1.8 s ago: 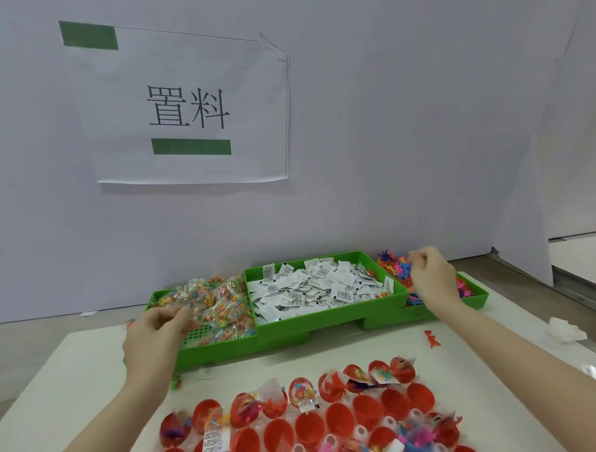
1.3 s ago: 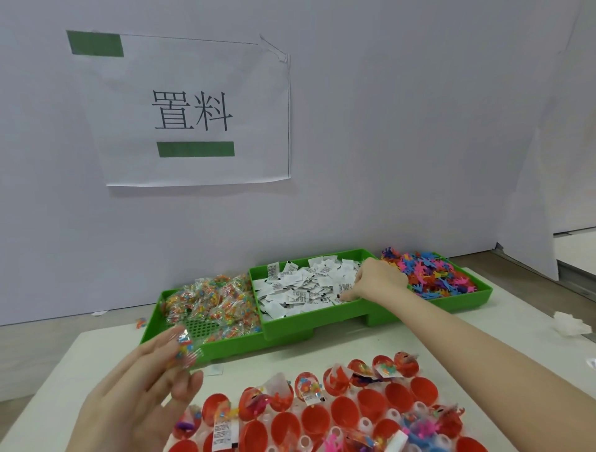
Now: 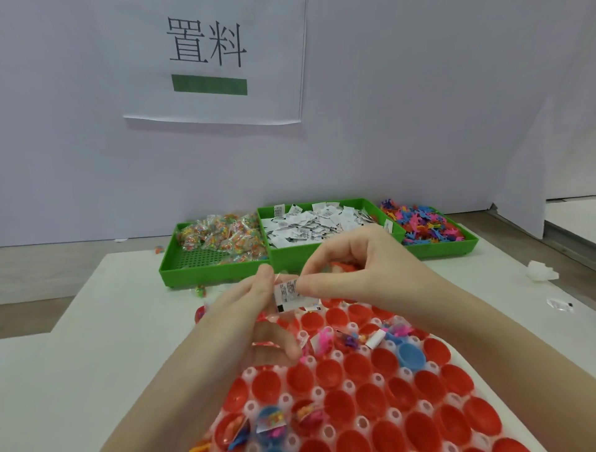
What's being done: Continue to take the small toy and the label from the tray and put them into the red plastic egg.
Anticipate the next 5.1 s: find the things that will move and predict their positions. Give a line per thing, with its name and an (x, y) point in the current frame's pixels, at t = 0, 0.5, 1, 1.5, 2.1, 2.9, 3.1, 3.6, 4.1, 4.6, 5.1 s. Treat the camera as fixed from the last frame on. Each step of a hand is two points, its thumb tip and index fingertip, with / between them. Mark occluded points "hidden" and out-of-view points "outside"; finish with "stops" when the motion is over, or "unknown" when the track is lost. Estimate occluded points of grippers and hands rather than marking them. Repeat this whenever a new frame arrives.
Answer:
white label packet: (293, 295) (308, 321) (329, 328) (333, 363) hidden hidden hidden hidden hidden hidden hidden
small red-orange toy: (343, 267) (352, 298) (351, 336) (344, 349) (328, 325) hidden hidden hidden hidden hidden hidden
left hand: (276, 261)/(312, 294) (305, 311)/(330, 319) (328, 309)/(348, 307) (335, 341)/(377, 364) (345, 341)/(364, 341) (321, 387)/(323, 392) (318, 383)/(322, 385) (347, 395)/(327, 390) (201, 253)/(201, 253) (248, 254)/(223, 250) (224, 235)/(220, 243)
right hand: (286, 285)/(299, 292) (344, 289)/(313, 258) (346, 332)/(336, 316) (339, 344)/(327, 314) (334, 345)/(334, 341) (328, 410)/(322, 403) (339, 404)/(318, 400) (325, 441)/(315, 405) (415, 243)/(417, 253) (406, 245)/(405, 243) (418, 215)/(419, 207)

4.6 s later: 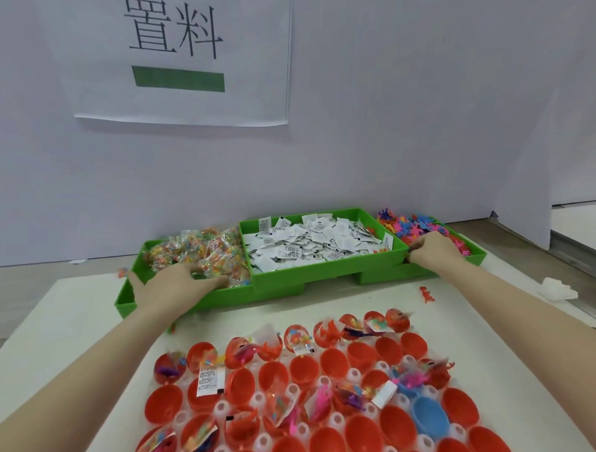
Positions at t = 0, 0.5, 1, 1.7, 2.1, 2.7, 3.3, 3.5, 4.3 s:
clear bag of colorful candy: hidden hidden (164, 276) (204, 286) (218, 289) hidden hidden hidden hidden
white label packet: hidden hidden hidden hidden (347, 212) (315, 328) (379, 337) (369, 330) (395, 400)
small blue toy: hidden hidden hidden hidden hidden (407, 291) (446, 331) (443, 321) (399, 368)
left hand: (227, 271)/(199, 265) (198, 251)/(193, 260) (162, 270)/(164, 256) (209, 278)/(216, 261) (233, 286)/(226, 276) (329, 327)/(347, 307) (393, 367)/(411, 329) (376, 339)/(364, 289) (393, 386)/(404, 338)
right hand: (405, 256)/(404, 253) (418, 223)/(419, 213) (422, 221)/(400, 215) (338, 246)/(357, 241) (340, 201)/(344, 207) (310, 327)/(305, 326) (437, 297)/(349, 315) (458, 306)/(358, 287) (422, 404)/(386, 341)

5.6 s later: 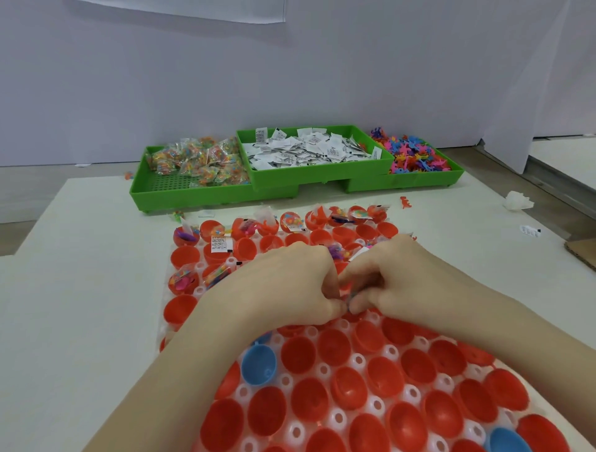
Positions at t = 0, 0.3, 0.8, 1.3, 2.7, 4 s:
clear bag of colorful candy: hidden hidden hidden hidden (172, 164) (278, 185)
left hand: (350, 301)/(342, 305) (345, 295)/(342, 301) (348, 240)/(340, 251) (183, 171)/(181, 174) (166, 158)/(170, 144) (270, 147)/(294, 156)
right hand: (347, 302)/(325, 287) (359, 289)/(328, 292) (360, 267)/(357, 248) (396, 162)/(400, 167) (333, 135)/(338, 145) (319, 98)/(325, 136)

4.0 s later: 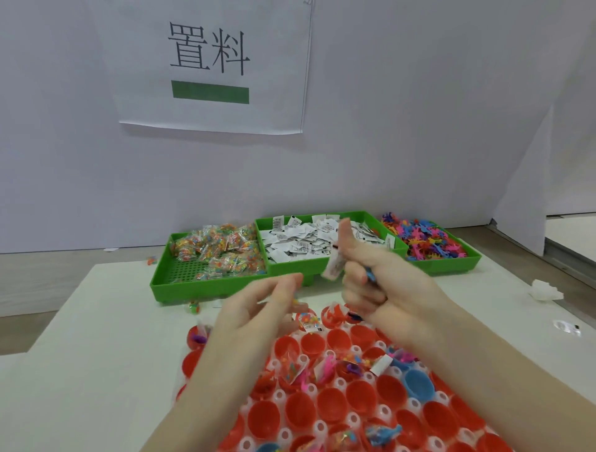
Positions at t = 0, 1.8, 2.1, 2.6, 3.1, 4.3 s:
clear bag of colorful candy: (298, 306) (400, 381) (384, 364) (403, 382) hidden hidden
white label packet: (333, 264) (420, 380) (403, 369) (412, 380) (405, 390) hidden
small blue toy: (371, 276) (441, 383) (421, 361) (425, 394) (411, 389) (408, 429)
left hand: (291, 271)/(313, 272) (452, 405)/(482, 376) (420, 380)/(447, 352) (414, 402)/(439, 337) (404, 382)/(397, 287) (422, 451)/(413, 414)
right hand: (337, 224)/(344, 260) (391, 365)/(407, 328) (445, 407)/(410, 307) (430, 406)/(413, 350) (397, 369)/(377, 348) (410, 423)/(369, 389)

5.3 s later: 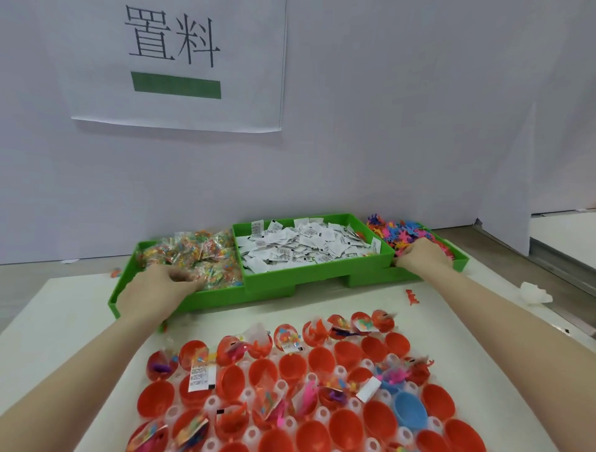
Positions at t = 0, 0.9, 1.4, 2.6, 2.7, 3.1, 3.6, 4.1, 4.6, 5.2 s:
clear bag of colorful candy: hidden (149, 269) (169, 282) hidden hidden hidden hidden hidden hidden hidden
white label packet: hidden hidden (333, 244) (409, 445) (421, 442) outside outside outside (445, 416) hidden
small blue toy: hidden hidden hidden hidden hidden hidden hidden hidden (472, 433) outside
left hand: (205, 273)/(192, 275) (136, 264)/(157, 259) (158, 271)/(175, 259) outside/(454, 389) outside/(485, 398) outside/(471, 425) outside/(468, 433) outside/(505, 438) (422, 411)/(398, 365) (430, 447)/(412, 417)
right hand: (392, 258)/(401, 259) (328, 234)/(338, 235) (327, 237)/(339, 236) (390, 448)/(373, 376) outside/(396, 386) outside/(459, 333) outside outside/(475, 437) (439, 400)/(439, 394) (423, 429)/(390, 429)

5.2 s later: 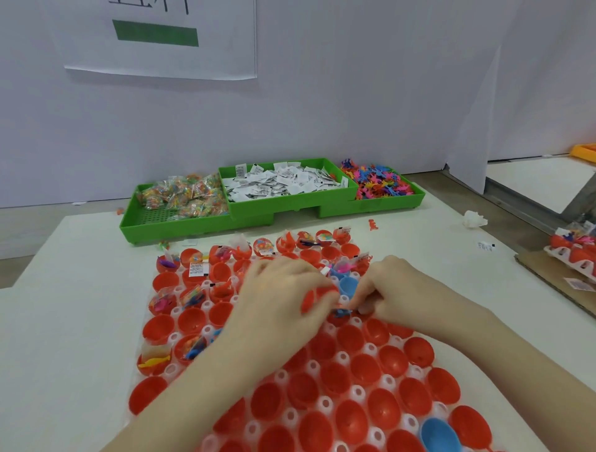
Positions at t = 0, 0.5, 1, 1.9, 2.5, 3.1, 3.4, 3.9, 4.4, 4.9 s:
small blue toy: (365, 290) (357, 304) stops
clear bag of colorful candy: hidden hidden hidden (146, 179) (219, 195) hidden hidden hidden hidden hidden
white label packet: hidden hidden hidden hidden (288, 151) (302, 232) (307, 249) (322, 259) (304, 238) (383, 240)
small pink toy: hidden hidden hidden hidden hidden (356, 237) (362, 240) (325, 235) (322, 226) (387, 229)
left hand: (348, 286)/(343, 278) (165, 197)/(162, 200) (191, 210)/(184, 212) (127, 152)/(144, 157) (239, 205)/(229, 181) (311, 245)/(327, 222) (336, 252)/(325, 235) (328, 259)/(338, 230) (327, 245)/(337, 202) (386, 217)/(394, 207)
right hand: (359, 297)/(336, 300) (374, 183)/(373, 186) (362, 193)/(365, 188) (287, 184)/(297, 182) (282, 151)/(292, 151) (275, 263)/(297, 220) (361, 233)/(341, 183) (319, 223)/(346, 147) (323, 243)/(318, 201) (395, 230)/(371, 212)

